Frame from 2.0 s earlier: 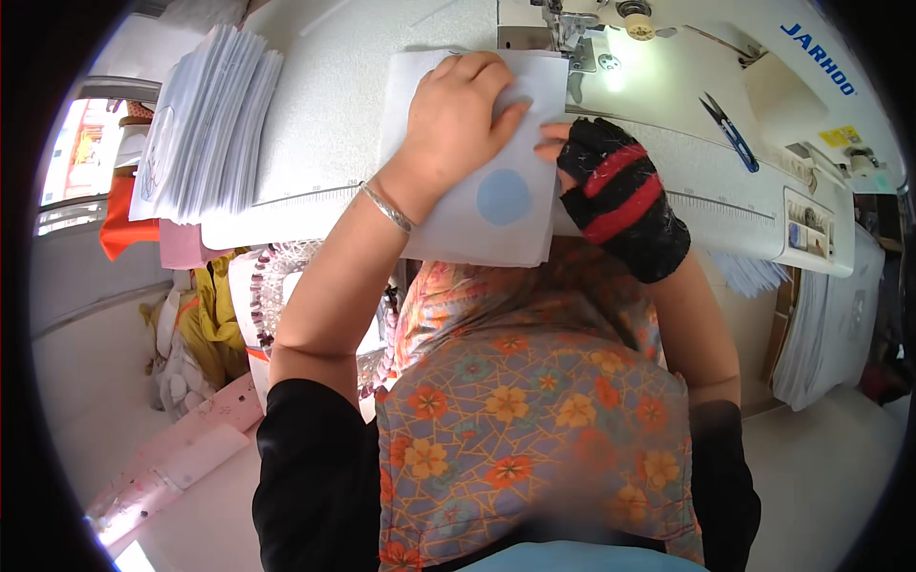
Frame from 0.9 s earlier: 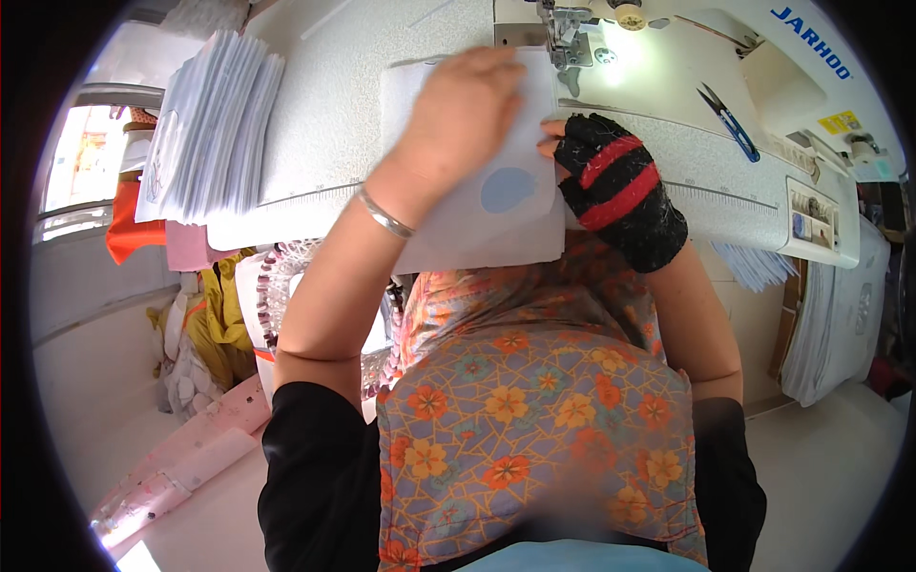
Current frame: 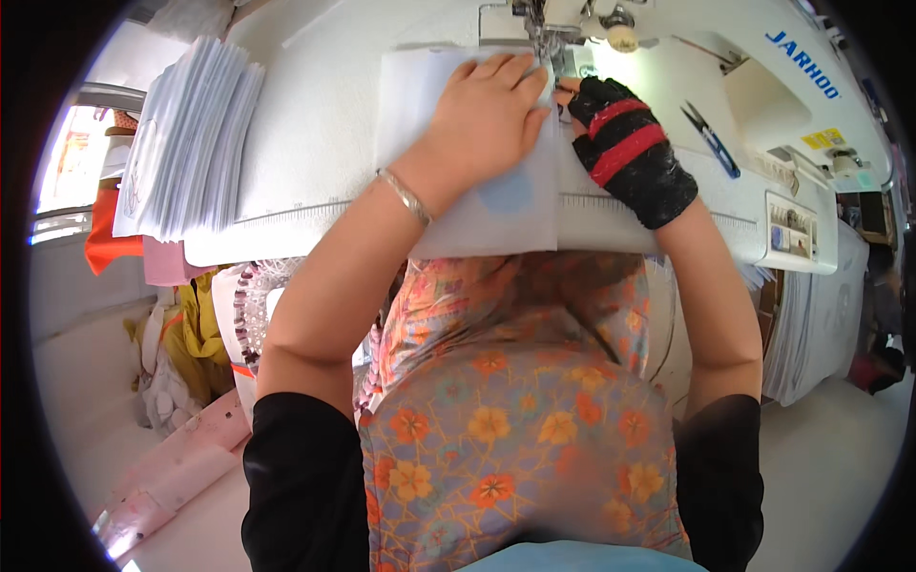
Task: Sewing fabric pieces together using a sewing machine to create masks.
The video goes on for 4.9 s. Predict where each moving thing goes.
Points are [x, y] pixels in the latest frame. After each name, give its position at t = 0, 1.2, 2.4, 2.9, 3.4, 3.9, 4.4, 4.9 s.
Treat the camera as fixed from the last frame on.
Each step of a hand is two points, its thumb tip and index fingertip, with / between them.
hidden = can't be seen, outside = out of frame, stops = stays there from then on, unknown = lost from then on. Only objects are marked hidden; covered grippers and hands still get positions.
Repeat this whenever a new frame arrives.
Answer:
white fabric piece with blue dot and cartoon print: [469, 152] [472, 148] [473, 148] [470, 138] [460, 75] [455, 34] [453, 27] [428, 44]
left hand: [539, 107]/[542, 71] [527, 226]/[549, 172] [519, 240]/[545, 186] [536, 245]/[545, 186] [509, 150]/[540, 124] [504, 93]/[528, 69] [500, 83]/[526, 64] [502, 82]/[522, 64]
right hand: [583, 124]/[558, 94] [582, 240]/[579, 225] [582, 151]/[572, 138] [579, 125]/[547, 99] [574, 130]/[549, 103] [570, 126]/[547, 95] [577, 124]/[549, 96] [574, 118]/[551, 94]

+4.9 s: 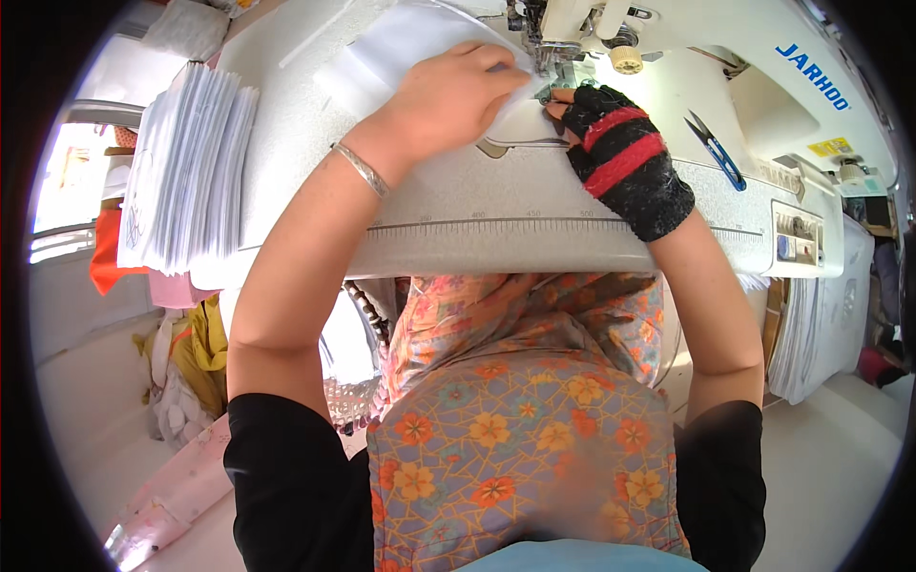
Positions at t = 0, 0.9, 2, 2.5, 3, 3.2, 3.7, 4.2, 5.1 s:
white fabric piece with blue dot and cartoon print: [422, 60] [439, 131] [493, 144] [489, 114] [481, 70] [476, 55] [468, 29] [459, 36] [449, 101]
left hand: [500, 97]/[520, 77] [512, 126]/[526, 91] [511, 133]/[522, 101] [525, 148]/[537, 107] [504, 135]/[539, 109] [495, 122]/[530, 98] [483, 83]/[517, 65] [487, 104]/[517, 78] [513, 135]/[547, 106]
right hand: [576, 131]/[551, 107] [562, 146]/[545, 111] [555, 136]/[548, 112] [558, 139]/[553, 118] [555, 141]/[553, 118] [553, 141]/[550, 114] [556, 136]/[553, 110] [557, 123]/[561, 89] [572, 143]/[546, 107]

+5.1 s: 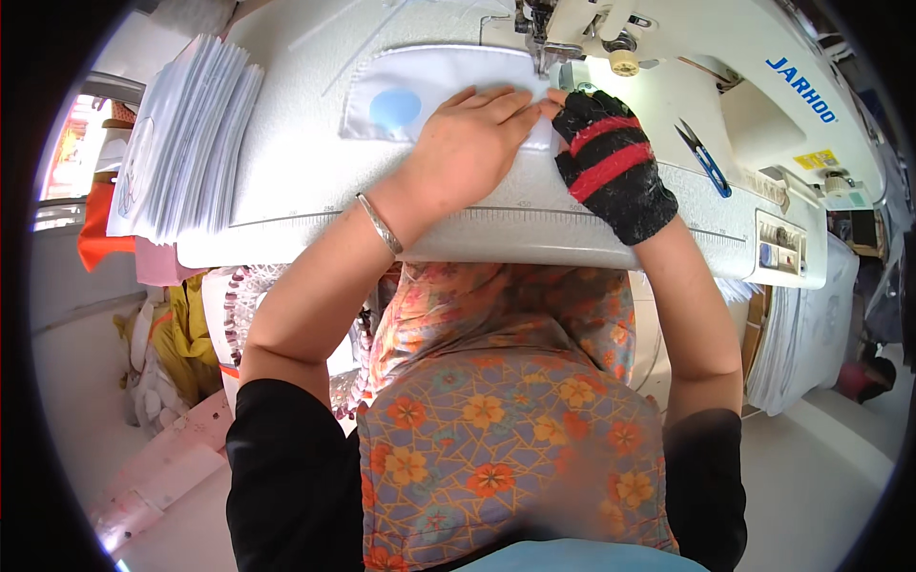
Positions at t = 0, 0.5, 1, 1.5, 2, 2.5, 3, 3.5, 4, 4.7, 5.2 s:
white fabric piece with blue dot and cartoon print: [451, 97] [445, 56] [436, 33] [414, 26] [372, 127] [273, 247] [326, 325] [328, 328] [328, 328] [328, 328] hidden
white fabric piece with cartoon puppy print: [132, 166] [132, 166] [132, 166] [132, 166] [132, 166] hidden hidden hidden [140, 154] [391, 149] [453, 200]
left hand: [512, 132]/[547, 106] [499, 106]/[531, 87] [500, 72]/[515, 52] [419, 53]/[438, 27] [321, 131]/[347, 101] [289, 273]/[286, 259] [327, 327]/[322, 321] [137, 194]/[121, 176] [164, 143]/[158, 149] [417, 160]/[440, 120] [506, 140]/[505, 113]
right hand: [568, 145]/[545, 108] [567, 136]/[549, 101] [574, 126]/[552, 104] [576, 119]/[560, 108] [533, 143]/[520, 119] [575, 161]/[567, 153] [609, 157]/[601, 146] [592, 171]/[586, 158] [580, 174]/[575, 165] [573, 180]/[567, 164] [554, 194]/[528, 170]

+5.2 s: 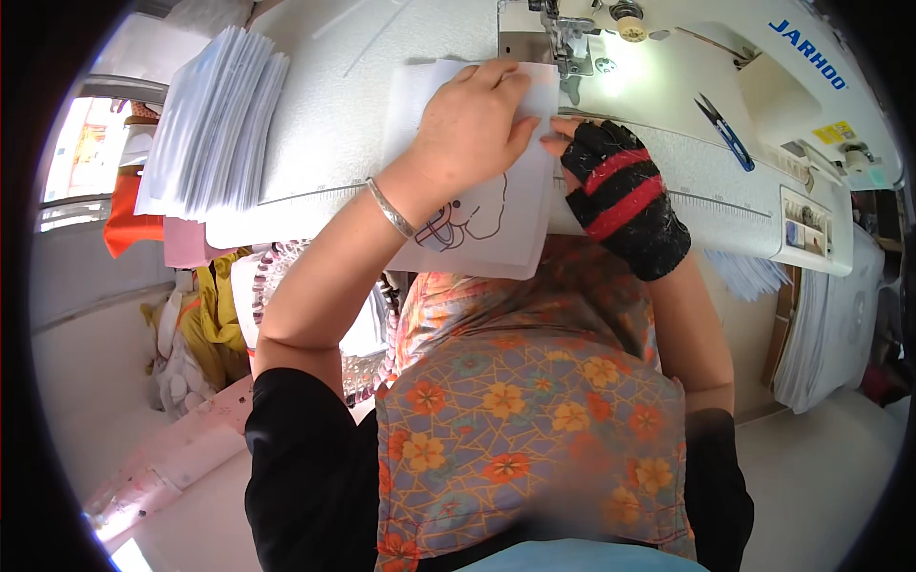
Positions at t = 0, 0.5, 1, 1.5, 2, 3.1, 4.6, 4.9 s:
white fabric piece with cartoon puppy print: [475, 172] [477, 172] [498, 150] [493, 150] [497, 150] [497, 140] [492, 73] [493, 41]
left hand: [525, 114]/[523, 89] [535, 125]/[545, 93] [557, 103]/[566, 67] [477, 50]/[492, 34] [551, 101]/[560, 65] [557, 121]/[560, 82] [541, 128]/[558, 101] [527, 111]/[559, 88]
right hand: [576, 167]/[549, 144] [581, 164]/[556, 130] [589, 100]/[572, 70] [594, 107]/[569, 73] [593, 103]/[568, 75] [589, 104]/[569, 79] [592, 107]/[570, 86] [588, 115]/[573, 84]

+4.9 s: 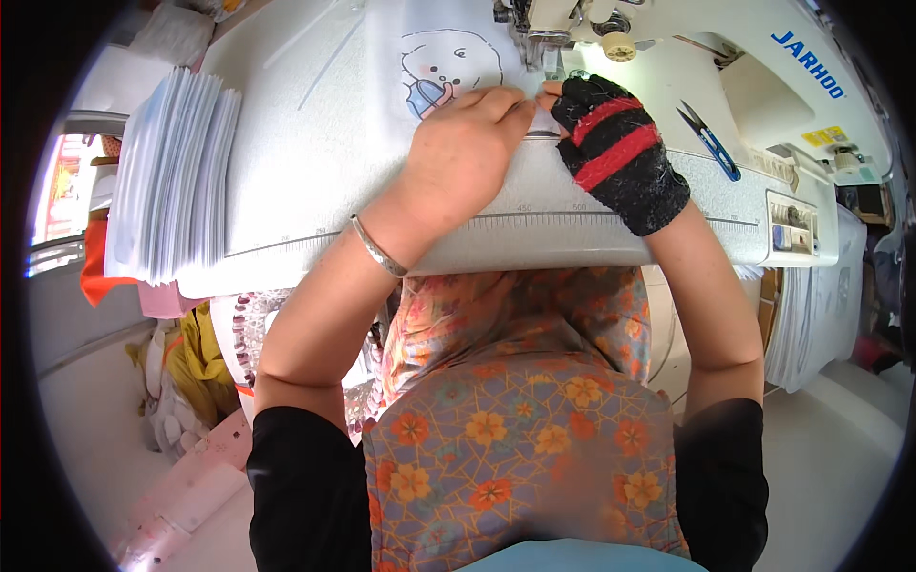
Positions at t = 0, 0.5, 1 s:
white fabric piece with cartoon puppy print: [455, 60] [444, 39] [442, 31]
left hand: [496, 135]/[530, 106] [496, 94]/[518, 77] [495, 89]/[506, 62]

